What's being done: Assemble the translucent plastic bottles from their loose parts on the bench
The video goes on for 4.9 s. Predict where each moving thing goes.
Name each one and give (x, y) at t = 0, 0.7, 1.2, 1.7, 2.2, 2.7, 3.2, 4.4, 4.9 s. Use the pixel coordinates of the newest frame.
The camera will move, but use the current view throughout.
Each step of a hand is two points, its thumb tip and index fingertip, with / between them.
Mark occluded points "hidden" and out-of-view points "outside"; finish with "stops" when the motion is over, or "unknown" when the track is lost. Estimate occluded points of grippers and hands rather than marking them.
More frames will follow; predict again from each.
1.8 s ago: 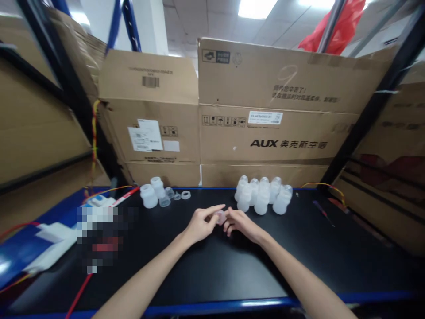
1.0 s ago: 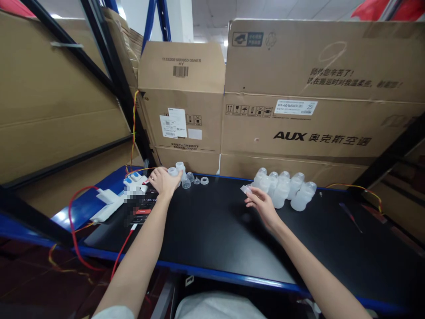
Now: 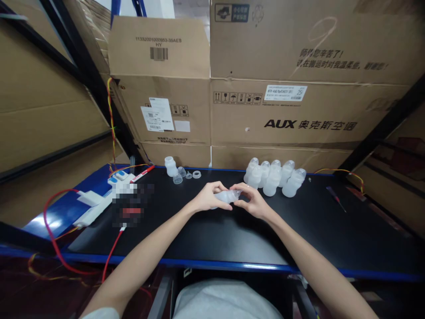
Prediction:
translucent bottle body: (223, 197) (216, 211) (212, 212) (216, 213) (213, 209) (224, 202) (222, 197) (221, 204) (223, 194)
collar ring with fitted nipple: (234, 195) (232, 201) (230, 206) (234, 205) (230, 203) (236, 201) (233, 194) (234, 197) (235, 191)
left hand: (232, 210)/(225, 195) (225, 198)/(229, 202) (220, 196)/(231, 211) (229, 203)/(229, 205) (221, 198)/(229, 205) (237, 215)/(231, 200) (233, 204)/(227, 193) (234, 206)/(228, 197) (234, 204)/(234, 193)
right hand: (232, 203)/(230, 191) (231, 210)/(230, 197) (231, 210)/(224, 201) (229, 204)/(242, 212) (231, 207)/(230, 198) (234, 187)/(247, 205) (232, 198)/(231, 189) (231, 197)/(240, 201) (232, 195)/(236, 190)

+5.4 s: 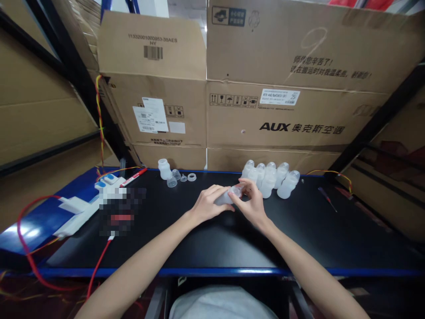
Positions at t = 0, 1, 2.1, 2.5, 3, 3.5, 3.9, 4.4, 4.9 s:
translucent bottle body: (224, 198) (230, 199) (238, 194) (233, 194) (234, 192) (237, 188) (237, 183) stops
collar ring with fitted nipple: (235, 192) (230, 188) (223, 190) (227, 182) (233, 183) (237, 179) (237, 174) stops
clear dome cap: (172, 183) (177, 169) (217, 188) (225, 175) (234, 177) (238, 173) (238, 168) stops
clear silicone nipple: (183, 178) (183, 178) (183, 178) (183, 178) (182, 178) (201, 183) (204, 188) stops
translucent collar ring: (192, 177) (192, 177) (192, 177) (192, 177) (192, 177) (192, 178) (192, 179) (201, 179) (204, 185)
left hand: (235, 207)/(232, 189) (190, 168)/(184, 166) (218, 185)/(218, 187) (197, 176)/(195, 174) (185, 178)/(183, 172) (201, 180)/(198, 181) (194, 179)/(193, 176) (203, 180)/(204, 177) (205, 188)/(205, 182)
right hand: (231, 192)/(238, 181) (230, 200)/(238, 174) (228, 200)/(228, 186) (228, 195)/(228, 188) (230, 195)/(235, 192) (233, 198)/(235, 202) (233, 198)/(234, 194) (230, 202)/(229, 200) (230, 203)/(229, 201)

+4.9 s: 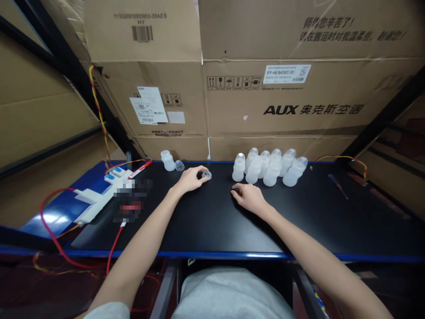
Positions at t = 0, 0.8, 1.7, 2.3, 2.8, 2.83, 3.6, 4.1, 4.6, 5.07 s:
clear silicone nipple: (207, 175) (209, 178) (226, 183) (229, 181) (227, 185) (228, 184) (234, 190) (235, 182) (244, 185) (244, 174)
translucent collar ring: (207, 175) (208, 178) (227, 184) (231, 184) (228, 187) (229, 185) (228, 191) (228, 185) (238, 186) (244, 177)
translucent bottle body: (168, 160) (168, 160) (168, 160) (168, 160) (167, 157) (170, 156) (212, 196) (211, 190) (223, 188) (241, 189)
left hand: (208, 178)/(208, 173) (209, 181)/(209, 175) (225, 176)/(223, 179) (200, 163)/(194, 157) (174, 157)/(162, 152) (177, 158)/(167, 151) (219, 191)/(227, 197) (218, 185)/(226, 189) (234, 196)/(234, 179) (186, 163)/(182, 160)
right hand: (233, 192)/(233, 190) (233, 193)/(232, 190) (223, 190)/(222, 183) (226, 189)/(227, 181) (226, 190)/(226, 181) (227, 189)/(227, 180) (231, 195)/(226, 186) (229, 193)/(230, 175) (236, 182)/(238, 181) (242, 182)/(255, 161)

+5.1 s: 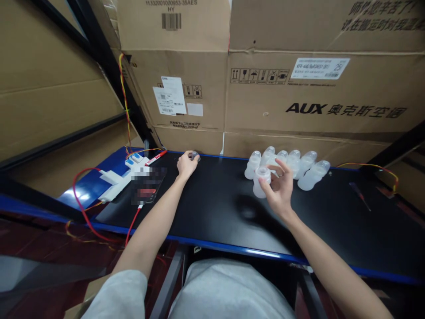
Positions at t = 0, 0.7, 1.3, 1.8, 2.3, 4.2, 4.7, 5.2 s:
clear silicone nipple: (262, 171) (240, 182) (245, 176) (247, 169) stops
translucent collar ring: (262, 175) (242, 185) (245, 181) (246, 175) stops
translucent bottle body: (260, 186) (250, 192) (246, 193) (244, 185) stops
clear dome cap: (194, 156) (239, 181) (245, 176) (248, 169) stops
black smartphone: (150, 186) (150, 186) (150, 186) (161, 187) (209, 195) hidden hidden outside
red charging cable: (90, 226) (90, 226) (90, 226) (90, 226) (90, 226) hidden (100, 183) (104, 219)
left hand: (200, 155)/(196, 152) (243, 190)/(242, 179) (201, 192)/(201, 175) (167, 197)/(139, 181) (214, 214)/(179, 189) unknown
right hand: (259, 179)/(274, 160) (237, 197)/(255, 171) (239, 186)/(245, 173) (246, 186)/(255, 173) (221, 190)/(210, 184) unknown

